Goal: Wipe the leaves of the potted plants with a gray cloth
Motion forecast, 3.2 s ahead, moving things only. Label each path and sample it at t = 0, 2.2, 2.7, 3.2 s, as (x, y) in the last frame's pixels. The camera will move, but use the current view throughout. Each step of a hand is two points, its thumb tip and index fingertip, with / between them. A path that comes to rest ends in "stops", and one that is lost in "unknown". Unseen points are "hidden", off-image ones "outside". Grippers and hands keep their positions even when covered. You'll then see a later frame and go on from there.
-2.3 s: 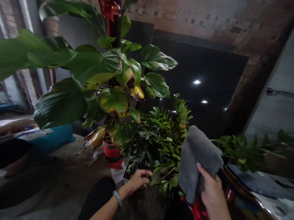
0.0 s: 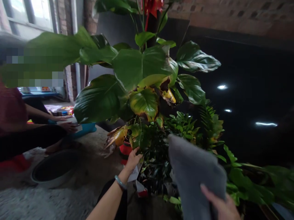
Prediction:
gray cloth: hidden (144, 155) (164, 142) (184, 129)
left hand: (141, 154)/(141, 147) (123, 151)/(121, 149) (130, 132)/(126, 128) (138, 143)/(136, 139)

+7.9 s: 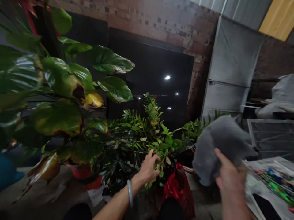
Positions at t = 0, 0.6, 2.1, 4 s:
gray cloth: (221, 145) (187, 144) (152, 195) (148, 185)
left hand: (157, 172)/(162, 163) (136, 185)/(140, 180) (133, 188)/(137, 183) unknown
right hand: (214, 152)/(215, 147) (185, 143)/(185, 141) (160, 200)/(158, 191) (160, 188)/(159, 182)

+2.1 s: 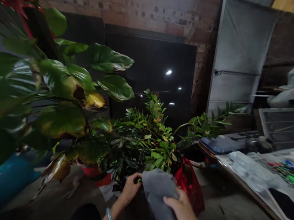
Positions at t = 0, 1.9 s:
gray cloth: (159, 191) (155, 182)
right hand: (168, 196)/(166, 187) (167, 184)/(166, 178)

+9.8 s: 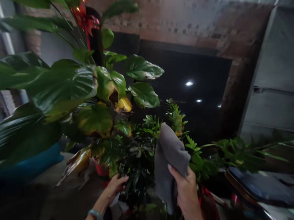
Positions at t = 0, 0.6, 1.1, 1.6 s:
gray cloth: (170, 162) (180, 155) (209, 163) (243, 173)
right hand: (169, 168)/(170, 163) (173, 168)/(177, 165) unknown

